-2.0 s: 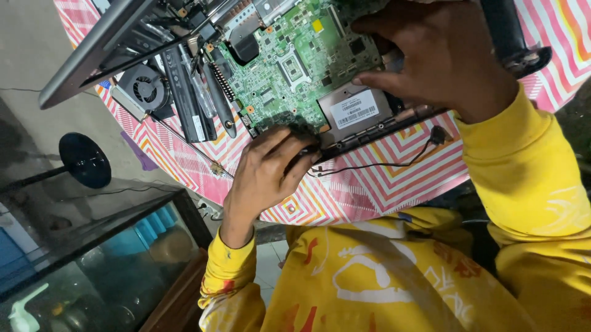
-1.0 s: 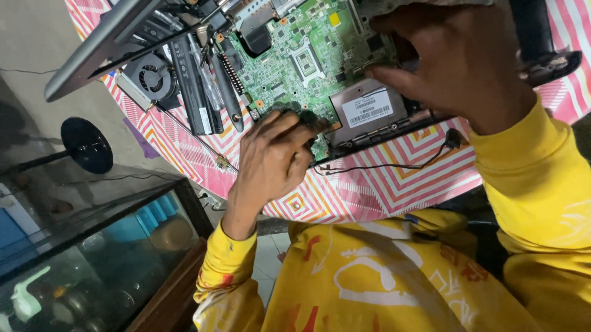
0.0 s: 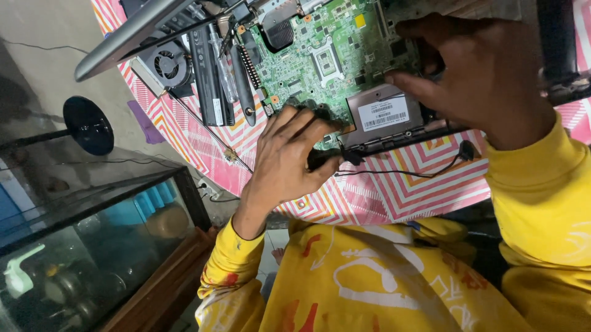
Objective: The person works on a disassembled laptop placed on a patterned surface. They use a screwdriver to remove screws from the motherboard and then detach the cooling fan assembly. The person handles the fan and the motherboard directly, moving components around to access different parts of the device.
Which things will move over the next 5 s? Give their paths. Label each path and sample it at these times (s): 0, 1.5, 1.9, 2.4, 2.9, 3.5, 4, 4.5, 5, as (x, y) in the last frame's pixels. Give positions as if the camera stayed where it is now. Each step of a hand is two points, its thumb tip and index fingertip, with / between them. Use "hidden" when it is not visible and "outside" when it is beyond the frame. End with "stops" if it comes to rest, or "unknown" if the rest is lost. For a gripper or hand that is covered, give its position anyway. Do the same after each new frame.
green laptop motherboard: (327, 68) (300, 78) (299, 67) (287, 78) (303, 44) (290, 54) (286, 65) (274, 56) (262, 70)
left hand: (339, 155)/(331, 132) (329, 116)/(321, 92) (338, 117)/(325, 40) (328, 111)/(334, 40) (325, 98)/(336, 38) (317, 108)/(339, 36) (346, 110)/(340, 40) (352, 121)/(299, 30) (351, 116)/(299, 25)

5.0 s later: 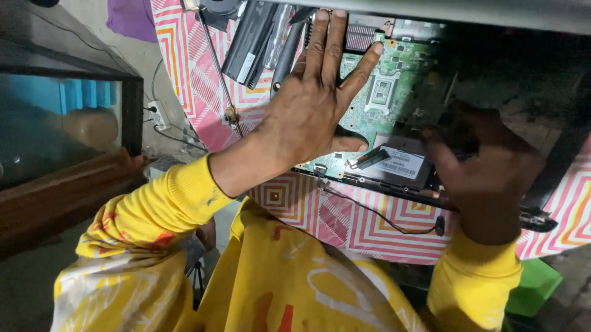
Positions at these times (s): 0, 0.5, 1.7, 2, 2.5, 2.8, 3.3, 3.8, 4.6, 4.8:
green laptop motherboard: (380, 100) (343, 123) (431, 125) (446, 135) (416, 164) stops
left hand: (367, 147)/(382, 45) (286, 57)/(306, 39) (298, 39)/(303, 22) (299, 54)/(306, 18) (315, 110)/(326, 63) (356, 153)/(387, 121) (421, 126)/(450, 101) (427, 131)/(458, 103) (434, 113)/(458, 84) (503, 110)/(556, 76)
right hand: (423, 125)/(455, 116) (431, 124)/(467, 105) (425, 130)/(461, 100) (429, 129)/(457, 106) (566, 142)/(558, 163) outside (526, 207)/(540, 200) (516, 205)/(545, 200) (500, 209)/(528, 209) (510, 214)/(532, 217)

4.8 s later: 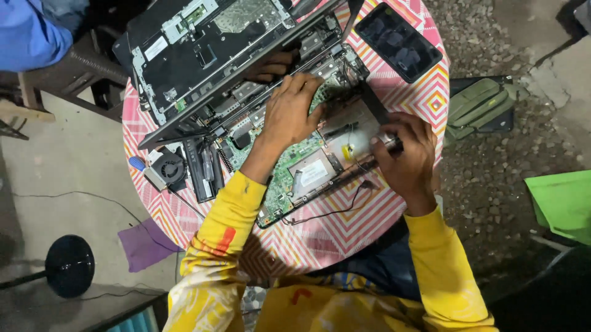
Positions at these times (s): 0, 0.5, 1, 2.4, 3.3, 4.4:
left hand: (323, 108)/(322, 82) (326, 103)/(325, 78) (329, 109)/(323, 87) (341, 100)/(340, 91) (300, 169)/(303, 166) (172, 188)/(146, 169)
right hand: (374, 139)/(383, 131) (397, 138)/(397, 134) (383, 133)/(387, 131) (382, 138)/(382, 138) (390, 141)/(388, 138) (315, 141)/(317, 132)

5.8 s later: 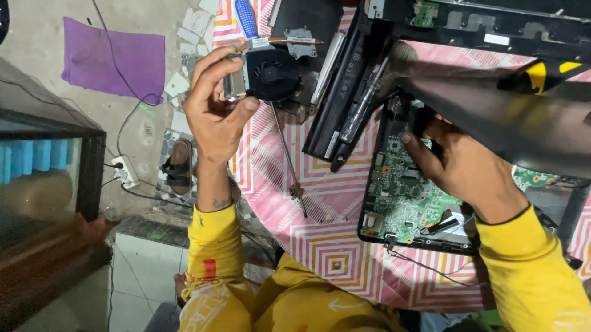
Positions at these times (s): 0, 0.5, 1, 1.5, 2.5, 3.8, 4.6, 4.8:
green laptop motherboard: (420, 184) (441, 193) (476, 218) (558, 330) (584, 321) (486, 238) (557, 228) (557, 228)
cooling fan with copper heatsink: (268, 74) (269, 73) (270, 74) (271, 78) (275, 79) (276, 86) (269, 155) (362, 233)
left hand: (252, 99)/(240, 62) (253, 97)/(242, 62) (256, 99)/(243, 63) (258, 100)/(245, 71) (263, 99)/(250, 71) (260, 106)/(244, 80) (260, 196)/(236, 153) (339, 261)/(335, 215)
right hand: (406, 139)/(438, 154) (417, 138)/(437, 159) (446, 183)/(482, 179) (575, 329)/(575, 301) outside (416, 242)/(419, 222) (550, 242)/(533, 233) (543, 240)/(523, 228)

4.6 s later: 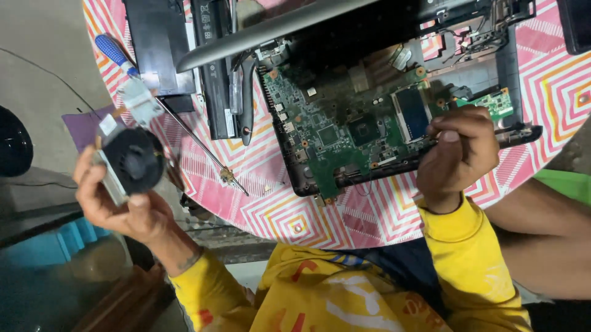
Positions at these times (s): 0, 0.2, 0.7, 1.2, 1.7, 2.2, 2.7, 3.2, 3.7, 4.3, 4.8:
cooling fan with copper heatsink: (132, 160) (253, 194) (330, 166) (308, 132) (313, 132) (311, 130) (252, 126) (241, 112) (298, 122) (312, 102) (315, 110)
left hand: (140, 197)/(103, 170) (241, 226)/(217, 188) (300, 189)/(304, 149) (292, 149)/(279, 128) (301, 150)/(288, 127) (301, 147)/(285, 127) (261, 150)/(237, 139) (227, 135)/(221, 116) (270, 118)/(274, 100) (287, 100)/(287, 86) (296, 110)/(288, 91)
right hand: (454, 128)/(439, 127) (439, 129)/(424, 126) (404, 132)/(398, 137) (407, 129)/(399, 121) (376, 148)/(374, 125) (385, 150)/(391, 126) (407, 130)/(406, 124) (406, 129)/(407, 125) (458, 117)/(459, 115) (406, 122)/(408, 116) (409, 121)/(412, 116)

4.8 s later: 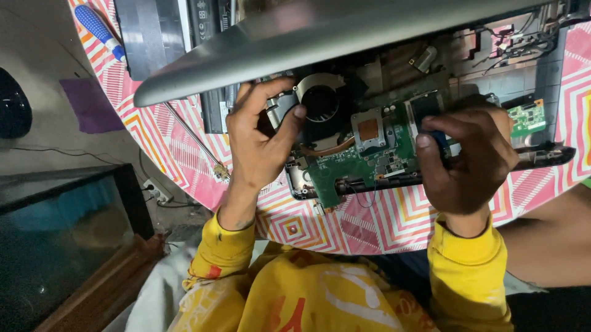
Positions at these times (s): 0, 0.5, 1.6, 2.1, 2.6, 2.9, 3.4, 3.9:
cooling fan with copper heatsink: (319, 109) (322, 111) (329, 154) (319, 135) (348, 106) (341, 112) (335, 96) (349, 99)
left hand: (298, 107)/(290, 84) (301, 111)/(293, 87) (296, 156)/(298, 162) (270, 127)/(289, 114) (336, 116)/(338, 84) (333, 117)/(329, 88) (284, 107)/(299, 40) (311, 121)/(310, 63)
right hand: (426, 131)/(430, 125) (424, 129)/(430, 125) (397, 155)/(389, 128) (367, 166)/(389, 140) (380, 161)/(402, 147) (364, 163)/(388, 145) (386, 174)/(410, 142) (391, 169)/(422, 136)

